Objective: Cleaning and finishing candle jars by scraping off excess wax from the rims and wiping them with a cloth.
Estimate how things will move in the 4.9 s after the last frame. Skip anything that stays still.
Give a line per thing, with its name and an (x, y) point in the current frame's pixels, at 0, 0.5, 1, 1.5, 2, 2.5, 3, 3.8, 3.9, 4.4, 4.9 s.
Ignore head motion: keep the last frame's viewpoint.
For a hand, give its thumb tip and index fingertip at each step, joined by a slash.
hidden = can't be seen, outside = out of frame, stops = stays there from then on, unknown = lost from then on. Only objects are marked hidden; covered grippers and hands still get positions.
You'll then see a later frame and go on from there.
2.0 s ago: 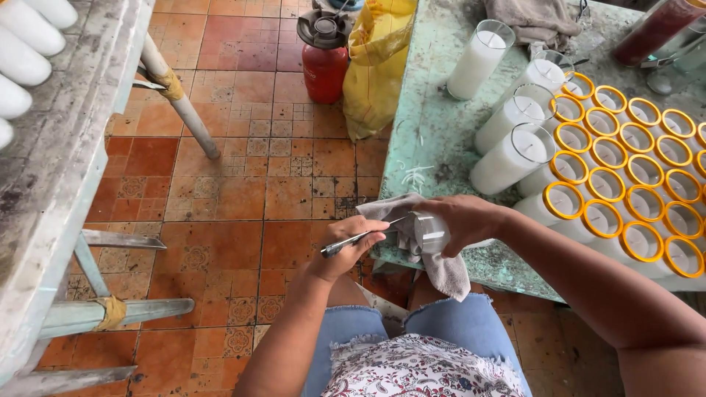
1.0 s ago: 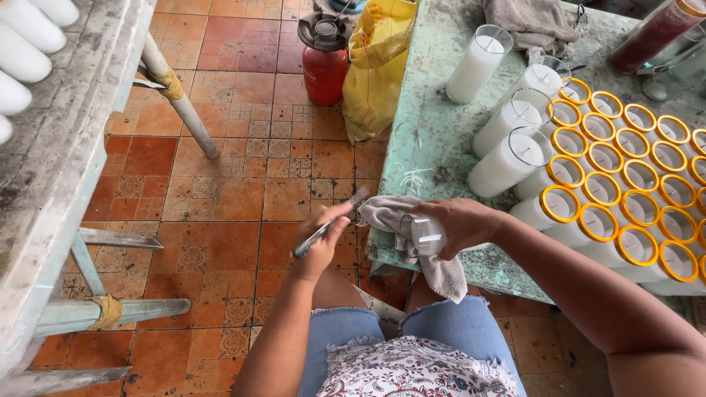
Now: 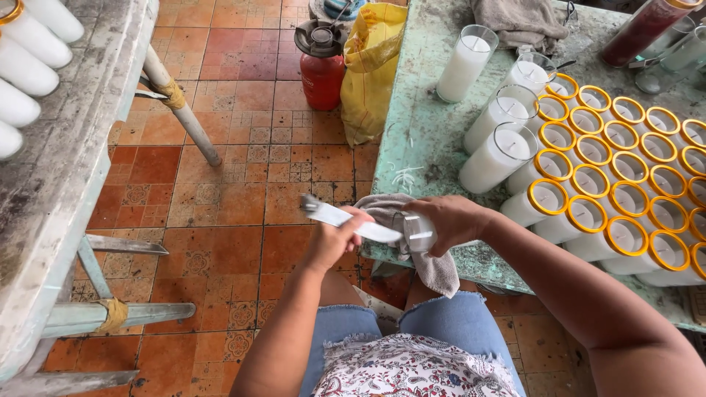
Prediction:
knife with dark handle: (351, 222) (320, 209) (365, 228) (351, 218) (401, 134) (389, 134) (399, 127) (397, 134) stops
light grey cloth: (419, 254) (419, 254) (419, 254) (419, 254) (419, 254) (419, 254) (419, 254) (419, 254) (419, 254) (375, 226) (247, 218)
white candle in glass jar: (418, 232) (454, 223) (439, 226) (450, 234) (499, 227) stops
left hand: (365, 215)/(370, 219) (326, 200)/(336, 193) (386, 215)/(394, 206) (353, 203)/(375, 208) (390, 140)/(407, 124) (391, 143)/(390, 130) (397, 130)/(400, 128) (379, 135)/(380, 128) (352, 155)/(345, 166) (294, 189)/(289, 188) (229, 199)/(223, 201)
right hand: (433, 258)/(401, 211) (431, 251)/(463, 187) (426, 253)/(446, 198) (433, 259)/(461, 204) (475, 237)/(520, 206) (469, 242)/(516, 210) (468, 241)/(516, 209) (471, 241)/(519, 207) (473, 239)/(518, 206) (464, 239)/(519, 205) (460, 246)/(511, 203)

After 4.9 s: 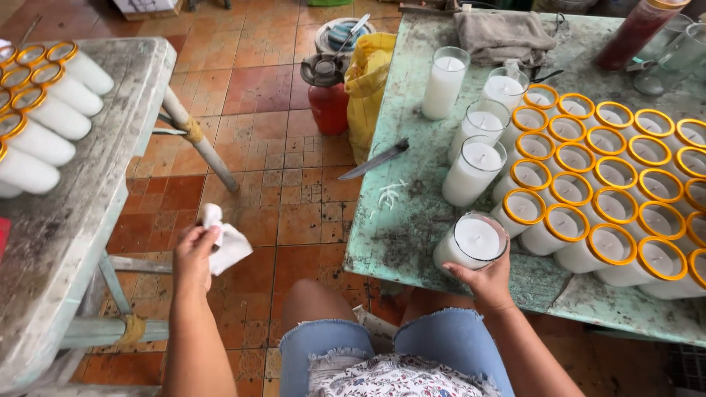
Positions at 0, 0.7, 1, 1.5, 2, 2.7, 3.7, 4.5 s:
light grey cloth: (224, 243) (376, 277) (385, 274) (360, 272) (362, 251) (378, 293) (362, 268) (404, 259)
white candle in glass jar: (470, 245) (409, 311) (406, 302) (414, 259) (446, 249) (438, 244) (443, 283) (463, 292)
left hand: (218, 225)/(214, 227) (409, 274)/(413, 269) (401, 247)/(406, 249) (405, 217)/(401, 209) (393, 213)/(389, 210) (432, 248)/(435, 252) (415, 258)/(399, 257) (426, 253)/(434, 252)
right hand: (433, 265)/(482, 220) (428, 334)/(383, 282) (409, 324)/(381, 275) (396, 284)/(416, 221) (417, 271)/(462, 214) (413, 267)/(443, 208) (433, 315)/(425, 253) (443, 324)/(455, 249)

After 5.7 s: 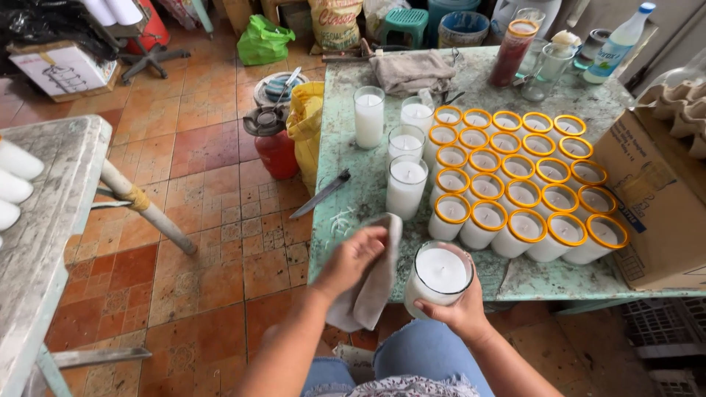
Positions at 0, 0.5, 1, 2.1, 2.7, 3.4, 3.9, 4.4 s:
light grey cloth: (373, 281) (361, 279) (361, 279) (361, 279) (368, 267) (377, 280) (368, 294) (367, 288)
white candle in glass jar: (437, 280) (403, 252) (350, 150) (368, 143) stops
white candle in glass jar: (405, 187) (405, 187) (405, 187) (405, 187) (405, 187) (408, 189) (395, 247) (404, 248)
left hand: (381, 244)/(384, 236) (403, 281)/(386, 229) (369, 167)/(334, 135) (343, 195)/(326, 167) (367, 282)/(370, 278) (374, 292)/(370, 264) (376, 278)/(381, 268) (319, 194)/(316, 184)
right hand: (415, 304)/(444, 246) (384, 271)/(413, 225) (378, 261)/(387, 234) (380, 254)/(384, 237) (381, 254)/(384, 245) (386, 190)/(433, 173) (376, 256)/(409, 217) (386, 262)/(423, 224)

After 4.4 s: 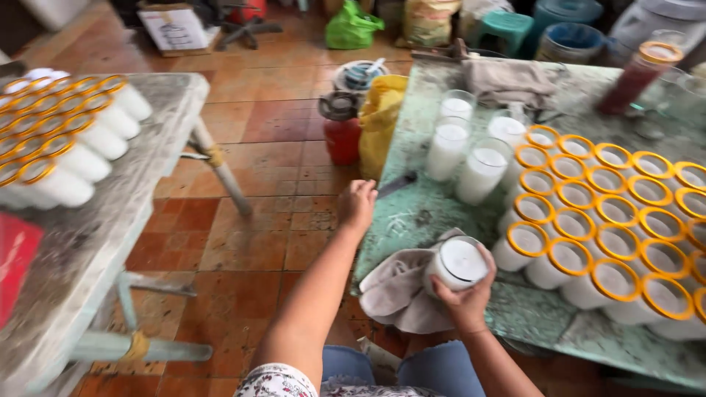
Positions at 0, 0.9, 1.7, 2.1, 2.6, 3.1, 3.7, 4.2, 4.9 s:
knife with dark handle: (384, 190) (349, 269) (368, 277) (363, 279) (351, 278) (331, 276) (368, 274) (388, 279) (387, 287)
white candle in glass jar: (456, 268) (454, 264) (444, 266) (438, 259) (436, 258) (442, 258) (443, 267) (442, 271) (441, 273)
left hand: (375, 191)/(373, 181) (384, 278)/(375, 275) (382, 273)/(384, 270) (382, 270)/(380, 263) (371, 272)/(371, 260) (366, 269)/(358, 259) (389, 265)/(396, 248) (404, 268)/(412, 253) (400, 274)/(408, 256)
right hand: (435, 279)/(483, 248) (450, 284)/(478, 233) (446, 288)/(443, 239) (426, 266)/(462, 237) (417, 271)/(454, 228) (422, 271)/(463, 235) (417, 279)/(467, 241) (416, 277)/(467, 248) (409, 279)/(462, 250)

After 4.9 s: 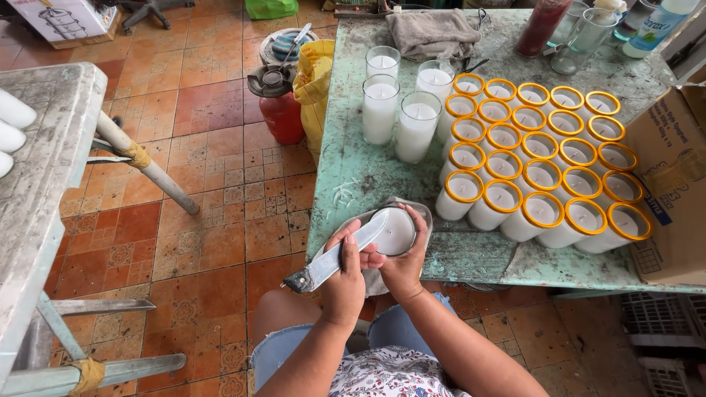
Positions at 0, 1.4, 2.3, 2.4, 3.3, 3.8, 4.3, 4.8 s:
knife with dark handle: (336, 255) (340, 252) (341, 256) (341, 255) (348, 254) (349, 255) (347, 241) (342, 228)
white candle in glass jar: (392, 233) (387, 234) (385, 233) (385, 233) (384, 232) (383, 233) (383, 228) (381, 218)
left hand: (348, 240)/(356, 221) (350, 235)/(362, 222) (354, 236)/(364, 225) (354, 236)/(365, 226) (361, 238)/(369, 226) (363, 240)/(371, 231) (367, 228)/(374, 222) (355, 212)/(364, 207)
right hand: (359, 243)/(407, 207) (359, 245)/(400, 209) (359, 245)/(397, 208) (359, 245)/(397, 207) (360, 255)/(391, 203) (362, 264)/(385, 203) (366, 260)/(376, 196) (380, 244)/(384, 185)

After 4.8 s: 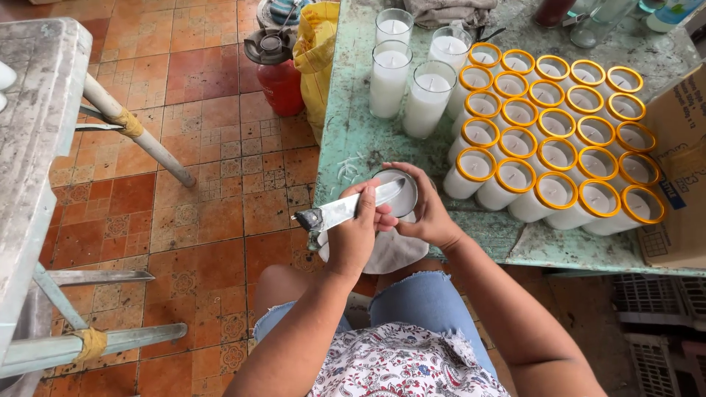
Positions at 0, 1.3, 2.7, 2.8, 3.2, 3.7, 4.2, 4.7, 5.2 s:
knife with dark handle: (351, 205) (354, 211) (364, 215) (365, 214) (351, 202) (354, 212) (357, 211) stops
left hand: (366, 189)/(373, 184) (371, 195)/(380, 187) (380, 197)/(389, 190) (382, 197)/(391, 190) (365, 185)/(371, 175) (368, 191)/(375, 179) (372, 192)/(380, 182) (377, 194)/(385, 187) (382, 201)/(390, 197)
right hand: (389, 222)/(396, 161) (385, 228)/(376, 168) (383, 228)/(391, 163) (384, 227)/(392, 162) (394, 217)/(381, 147) (373, 221)/(388, 157) (377, 226)/(385, 160) (380, 227)/(381, 163) (386, 227)/(379, 169)

